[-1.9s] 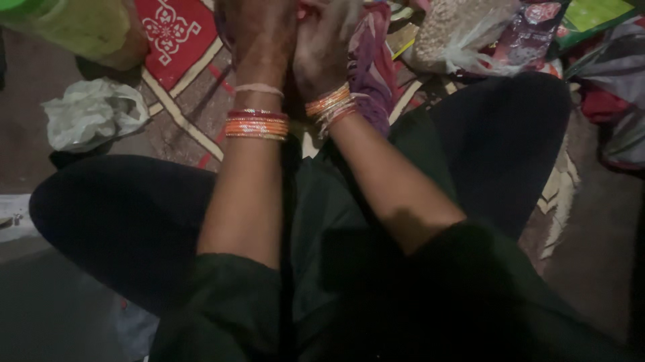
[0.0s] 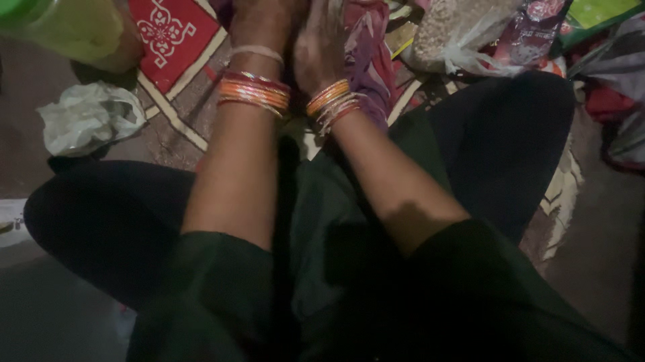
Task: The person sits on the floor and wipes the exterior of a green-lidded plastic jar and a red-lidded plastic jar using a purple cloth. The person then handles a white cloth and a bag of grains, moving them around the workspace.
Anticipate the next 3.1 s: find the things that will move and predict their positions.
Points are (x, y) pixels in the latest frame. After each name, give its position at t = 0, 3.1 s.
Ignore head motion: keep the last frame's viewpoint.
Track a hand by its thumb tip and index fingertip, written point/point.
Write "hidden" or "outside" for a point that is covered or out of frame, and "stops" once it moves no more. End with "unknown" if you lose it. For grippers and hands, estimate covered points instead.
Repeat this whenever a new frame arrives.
purple cloth: (368, 60) (328, 60)

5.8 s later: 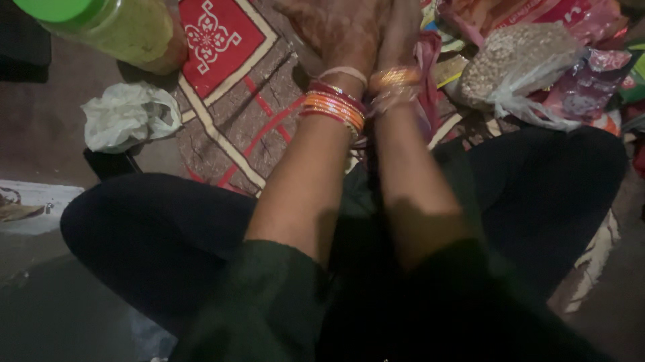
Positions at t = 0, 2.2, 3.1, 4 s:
purple cloth: (425, 80) (400, 101) (395, 89) (399, 93)
left hand: (369, 3)/outside (361, 8)/outside (350, 23)/(358, 0) unknown
right hand: (407, 6)/outside (348, 75)/(363, 58) (369, 42)/(371, 29) (382, 29)/(387, 16)

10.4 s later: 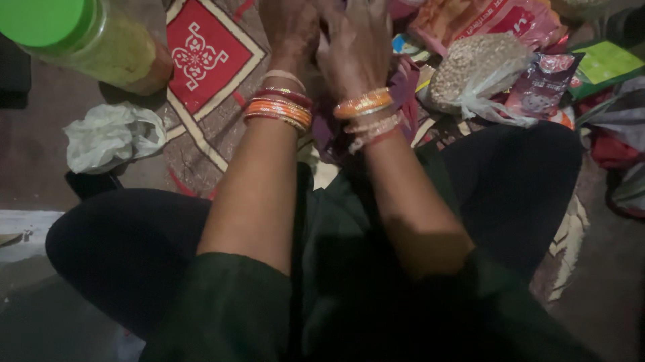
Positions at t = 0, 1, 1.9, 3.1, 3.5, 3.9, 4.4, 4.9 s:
clear plastic jar: hidden (309, 80) (315, 72) (324, 57) (319, 59) (325, 59) (316, 63) (324, 64)
red jar lid: hidden (314, 13) outside (346, 20) (344, 26) (351, 30) (338, 35) (340, 28)
right hand: (321, 24)/(323, 4) (304, 48)/outside (302, 14)/outside (325, 21)/outside (331, 27)/outside (331, 1)/outside (327, 65)/outside (324, 45)/outside

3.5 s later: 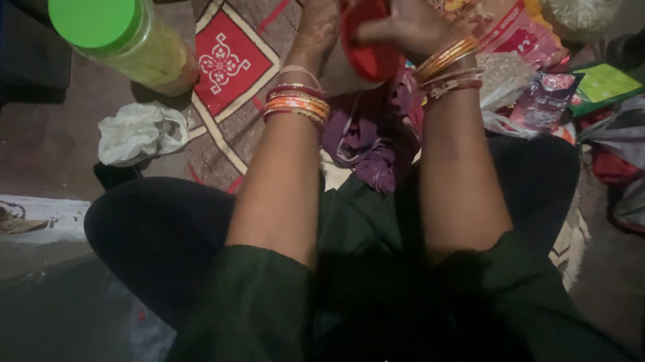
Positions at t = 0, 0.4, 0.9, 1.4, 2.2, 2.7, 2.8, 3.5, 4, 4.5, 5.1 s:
purple cloth: (371, 131) (371, 131) (371, 131) (371, 131) (371, 131) (371, 131) (361, 135) (380, 113) (432, 128) (405, 126) (422, 89)
clear plastic jar: (339, 68) (344, 70) (335, 73) (343, 73) (294, 64) (281, 63) stops
red jar lid: (370, 38) (374, 43) (362, 47) (364, 40) (385, 49) (374, 52) (372, 52) (358, 55) (380, 35) (387, 39) (378, 77)
left hand: (340, 15)/(343, 14) (342, 13)/(344, 12) (342, 6)/(343, 6) (346, 3)/(344, 3) (349, 47)/(346, 18) (390, 36)/(385, 18) (411, 36)/(393, 31) (363, 68)/(350, 63) (396, 53)/(394, 51) (390, 45)/(385, 45) (380, 52)/(351, 67)
right hand: (359, 39)/(353, 8) (358, 15)/outside (350, 73)/outside (349, 55)/(363, 14) (416, 10)/(391, 12) (416, 24)/(381, 14) (411, 27)/(380, 17) (373, 83)/(389, 58) (413, 55)/(432, 31) (400, 65)/(405, 43) (410, 85)/(426, 46)

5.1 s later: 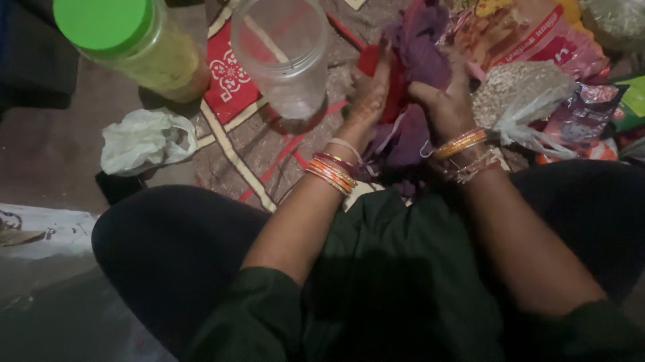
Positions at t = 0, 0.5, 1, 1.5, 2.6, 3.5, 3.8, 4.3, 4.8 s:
purple cloth: (416, 90) (374, 116) (376, 107) (381, 120) (396, 117) (397, 151) (390, 150) (389, 165) (398, 91)
clear plastic jar: (284, 55) (284, 55) (284, 55) (284, 55) (284, 55) (284, 55) (284, 55) (282, 69) (295, 75)
red jar lid: (383, 78) (359, 82) (358, 78) (362, 91) (367, 82) (390, 37) (378, 37) (359, 36) hidden
left hand: (384, 53)/(356, 69) (363, 41)/(378, 45) (356, 41)/(373, 39) (359, 48)/(376, 43) (361, 39)/(375, 37) (409, 37)/(378, 11) (383, 41)/(362, 16) (394, 64)/(381, 23) (359, 42)/(352, 29)
right hand: (414, 87)/(431, 46) (374, 102)/(389, 87) (374, 94)/(389, 75) (383, 81)/(394, 61) (406, 75)/(411, 53) (399, 44)/(401, 34) (385, 41)/(394, 24) (389, 78)/(395, 43) (421, 44)/(427, 17)

